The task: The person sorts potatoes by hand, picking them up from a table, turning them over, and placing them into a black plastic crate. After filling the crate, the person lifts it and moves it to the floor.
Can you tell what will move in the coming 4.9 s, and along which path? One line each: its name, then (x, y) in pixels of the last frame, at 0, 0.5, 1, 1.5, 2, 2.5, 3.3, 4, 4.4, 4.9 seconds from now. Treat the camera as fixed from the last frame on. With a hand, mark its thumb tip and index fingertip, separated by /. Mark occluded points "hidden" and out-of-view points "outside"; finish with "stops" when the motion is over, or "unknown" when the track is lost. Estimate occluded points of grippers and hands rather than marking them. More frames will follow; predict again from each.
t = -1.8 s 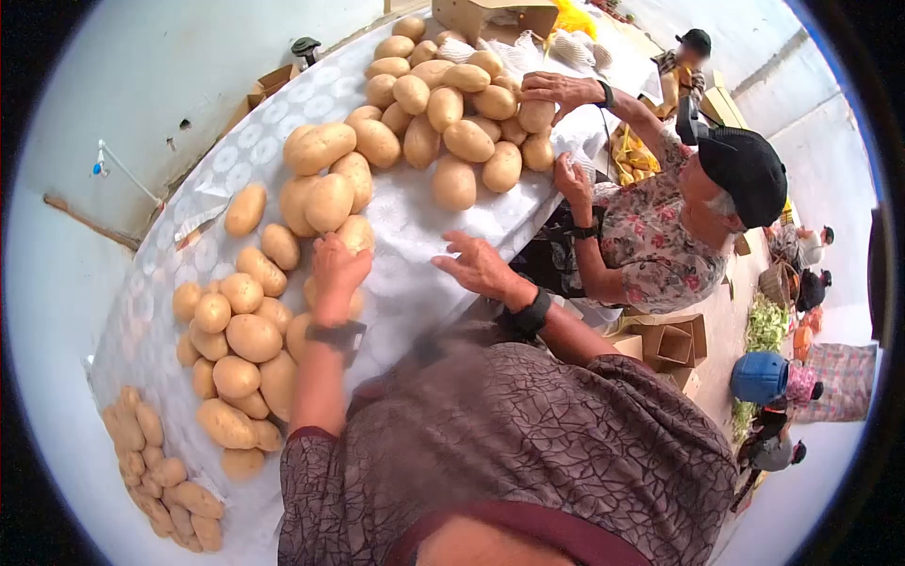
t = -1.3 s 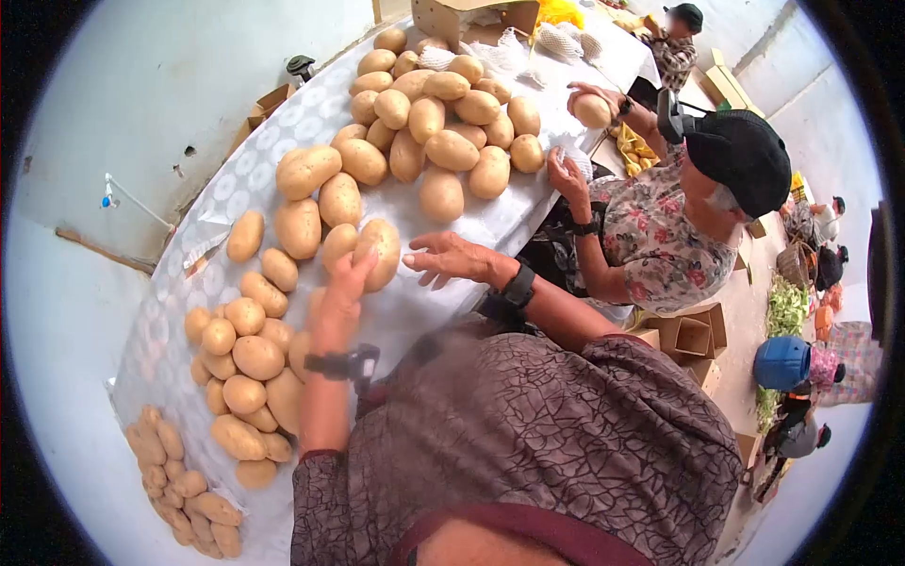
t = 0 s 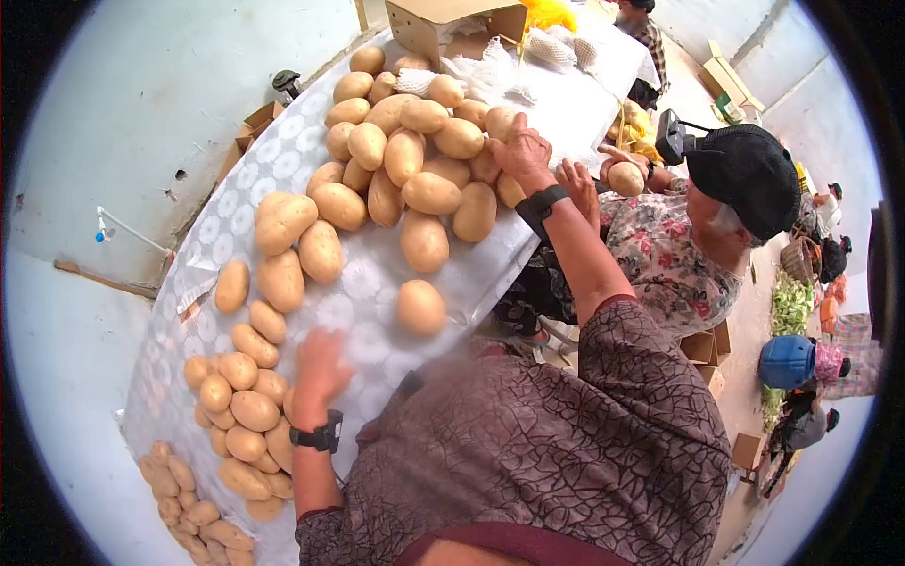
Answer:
oval tan potato: (420, 307) (420, 307) (410, 303) (430, 294) (485, 112) (456, 104) (464, 105) stops
plump tan potato: hidden (329, 371) (331, 374) (332, 373) (329, 374) (329, 374) (326, 348) (439, 262) (460, 154) (465, 173)
left hand: (348, 370)/(343, 334) (348, 390)/(327, 341) (341, 384)/(333, 344) (341, 388)/(336, 345) (340, 385)/(337, 339) (347, 393)/(328, 341) (340, 368)/(321, 328) (419, 315)/(413, 276) (383, 321)/(381, 303) (303, 290)/(276, 273)
right hand: (491, 142)/(517, 127) (464, 194)/(496, 167) (405, 338)/(405, 281) (425, 304)/(423, 288) (476, 129)/(501, 98) (450, 115)/(465, 95) (424, 281)/(430, 236) (452, 269)/(436, 255) (452, 187)/(476, 141) (462, 200)/(489, 153)

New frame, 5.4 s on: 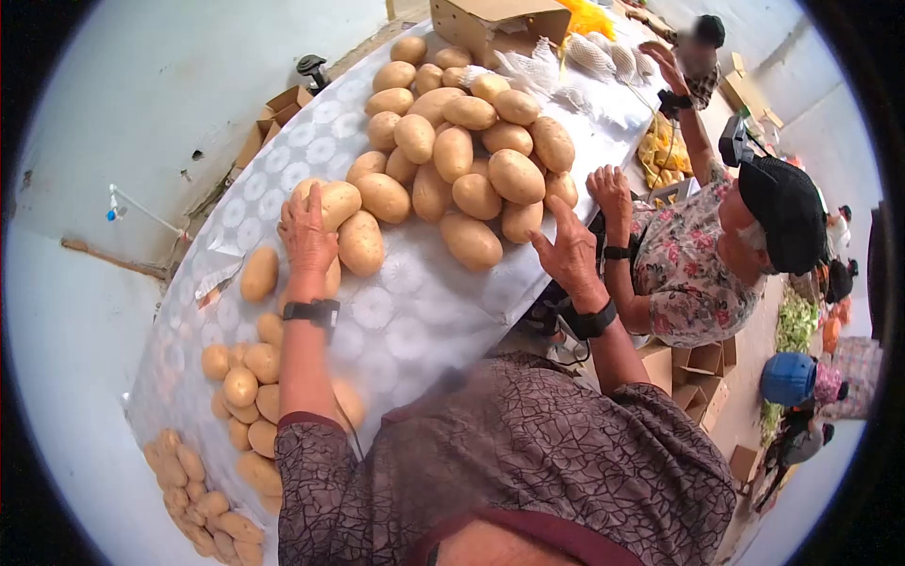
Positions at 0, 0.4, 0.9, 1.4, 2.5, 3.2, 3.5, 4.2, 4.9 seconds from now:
large long lumpy potato: (330, 207) (344, 215) (464, 284) (529, 253) (589, 140) (591, 149) (591, 149) (591, 149) hidden
speckled oval potato: (361, 243) (361, 243) (361, 243) (361, 243) (361, 232) (369, 243) (384, 278) (475, 303) (608, 149)
left hand: (327, 234)/(315, 183) (346, 237)/(326, 210) (422, 285)/(468, 282) (477, 306)/(470, 279) (387, 257)/(355, 216) (387, 269)/(369, 221) (375, 276)/(372, 252) (453, 315)/(441, 274) (352, 278)/(329, 253)
right hand: (533, 233)/(556, 198) (516, 249)/(538, 214) (482, 312)/(456, 286) (543, 266)/(521, 247) (584, 146)/(597, 151) (593, 165)/(612, 155) (553, 209)/(563, 192) (476, 314)/(464, 278) (599, 146)/(601, 147)

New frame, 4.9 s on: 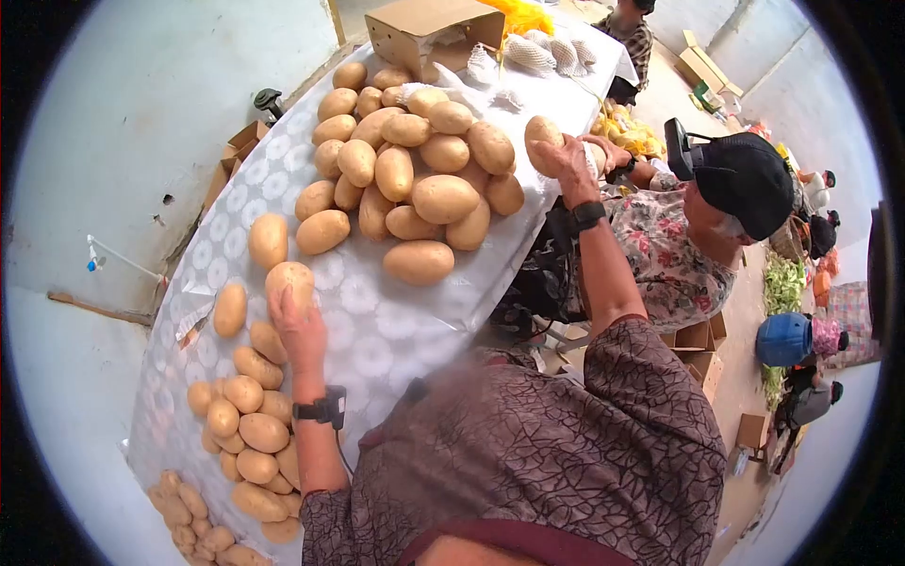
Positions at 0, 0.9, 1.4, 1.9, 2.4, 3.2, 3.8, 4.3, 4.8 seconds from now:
large broad potato: (290, 290) (284, 288) (291, 288) (301, 291) (296, 310) (336, 393) (378, 378) (479, 220) (503, 95)
left hand: (311, 306)/(288, 284) (299, 298)/(264, 277) (310, 301)/(266, 275) (316, 308)/(273, 279) (291, 308)/(289, 299) (315, 416)/(334, 356) (375, 403)/(344, 352) (346, 397)/(340, 372) (325, 385)/(325, 368)
right hand: (536, 143)/(541, 144) (534, 151)/(549, 150) (543, 158)/(563, 152) (531, 145)/(538, 133) (536, 149)/(557, 136) (390, 386)/(374, 320) (396, 390)/(371, 342) (494, 222)/(476, 202) (495, 99)/(518, 93)

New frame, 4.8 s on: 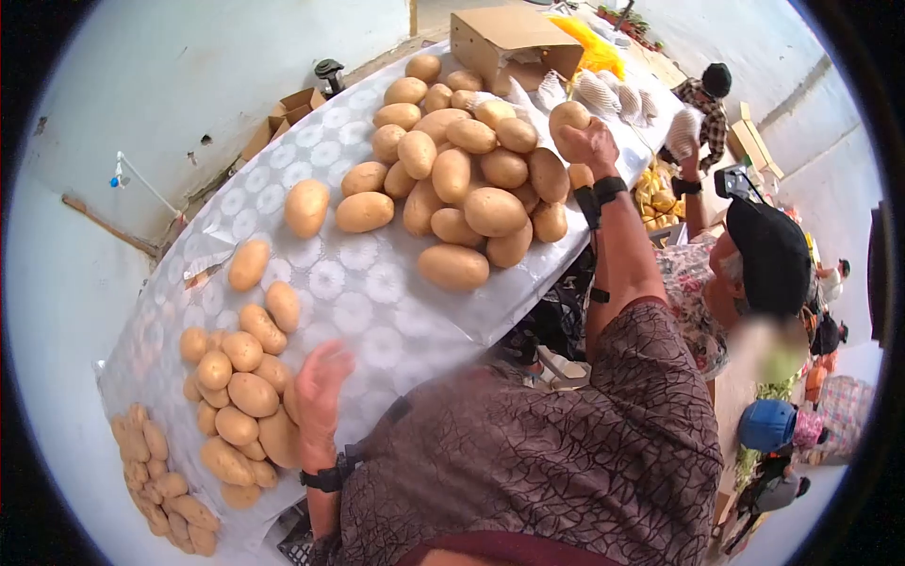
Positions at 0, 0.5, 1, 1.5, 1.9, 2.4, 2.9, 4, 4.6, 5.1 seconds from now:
large broad potato: (570, 127) (560, 132) (560, 137) (617, 250) stops
large tapered potato: (307, 207) (307, 207) (307, 207) (307, 207) (307, 207) (307, 207) (307, 207) (299, 204) (306, 250) (317, 328)
left hand: (337, 362)/(338, 345) (332, 363)/(329, 348) (321, 386)/(310, 373) (294, 445)/(269, 437) (298, 458)/(261, 446) (300, 453)/(262, 438) (297, 449)/(261, 433) (293, 447)/(259, 430) (272, 451)/(255, 442) (285, 348)/(306, 319)
right hand: (562, 129)/(583, 130) (549, 144)/(572, 132) (547, 122)/(570, 114) (413, 253)/(413, 235) (358, 380)/(349, 350) (369, 376)/(367, 357) (347, 317)/(351, 293) (284, 229)/(304, 185) (317, 216)/(287, 236) (323, 349)/(312, 284)

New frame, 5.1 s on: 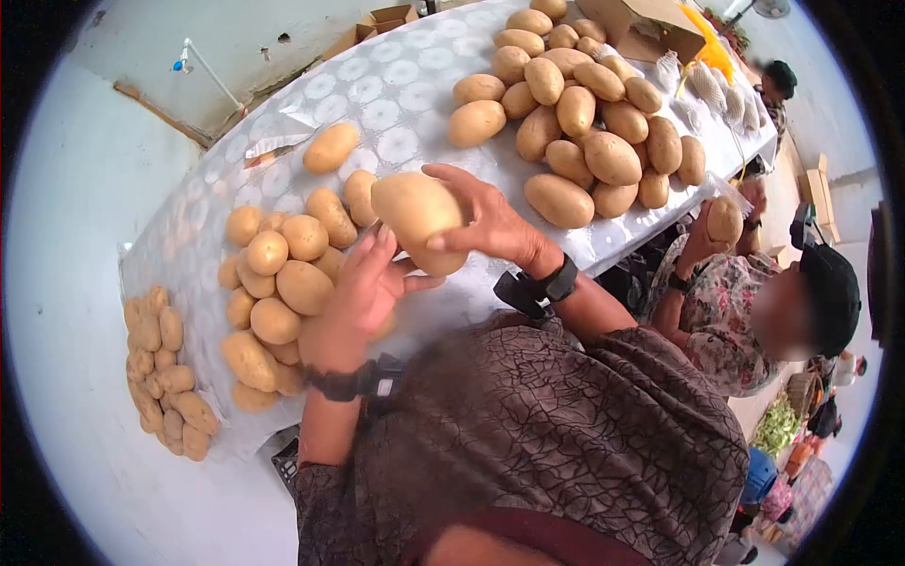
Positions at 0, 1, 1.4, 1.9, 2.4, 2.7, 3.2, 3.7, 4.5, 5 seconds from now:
large tapered potato: (420, 221) (502, 163) (491, 142) (487, 129) stops
large round potato: (361, 309) (361, 309) (361, 309) (361, 309) (371, 304) (366, 297) (383, 286) (438, 251) (512, 191) (498, 204)
left hand: (387, 232)/(410, 208) (490, 182)/(490, 176) (477, 198)/(476, 193) (420, 275)/(407, 252) (384, 326)/(379, 281) (373, 322)/(383, 280) (325, 280)/(384, 258) (397, 224)/(446, 228) (494, 201)/(500, 194) (414, 278)/(402, 252)
right hand: (433, 242)/(428, 170) (503, 192)/(511, 166) (487, 170)/(499, 144) (485, 170)/(499, 138) (451, 224)/(464, 192) (445, 258)/(460, 242) (438, 289)/(424, 223) (465, 276)/(456, 225) (496, 227)/(495, 200) (508, 212)/(508, 188)

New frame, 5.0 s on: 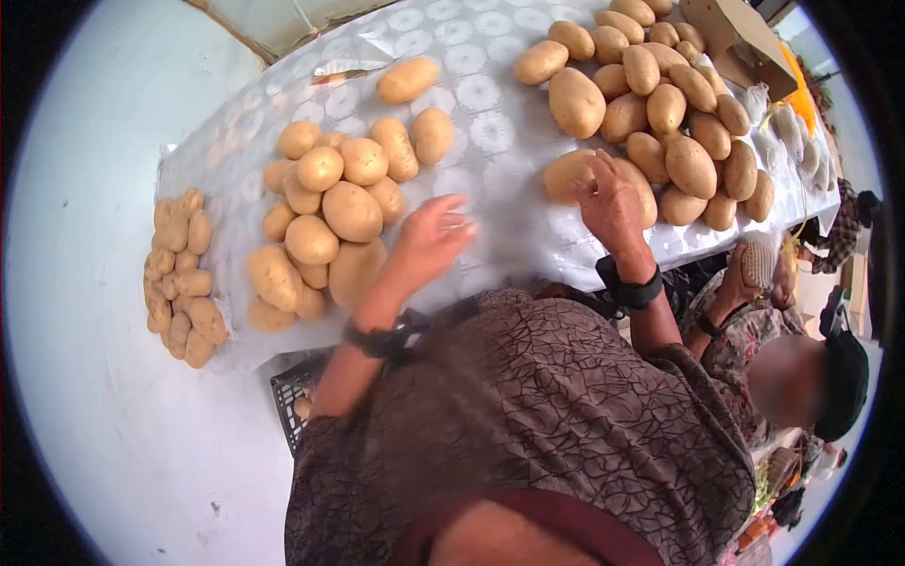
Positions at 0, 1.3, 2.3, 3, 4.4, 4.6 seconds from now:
smooth oval potato: (352, 212) (380, 211) (534, 147) (558, 120) stops
oblong yellowish potato: (320, 168) (320, 168) (320, 168) (582, 226) (588, 226) (547, 245)
left hand: (471, 228)/(463, 199) (345, 197)/(370, 187) (524, 139)/(537, 134) (533, 149)/(516, 127) (514, 244)/(520, 228) (534, 263)/(543, 238)
right hand: (581, 187)/(587, 164) (482, 237)/(486, 190) (537, 177)/(546, 141) (571, 248)/(594, 209) (629, 206)/(577, 214) (566, 250)/(552, 229)

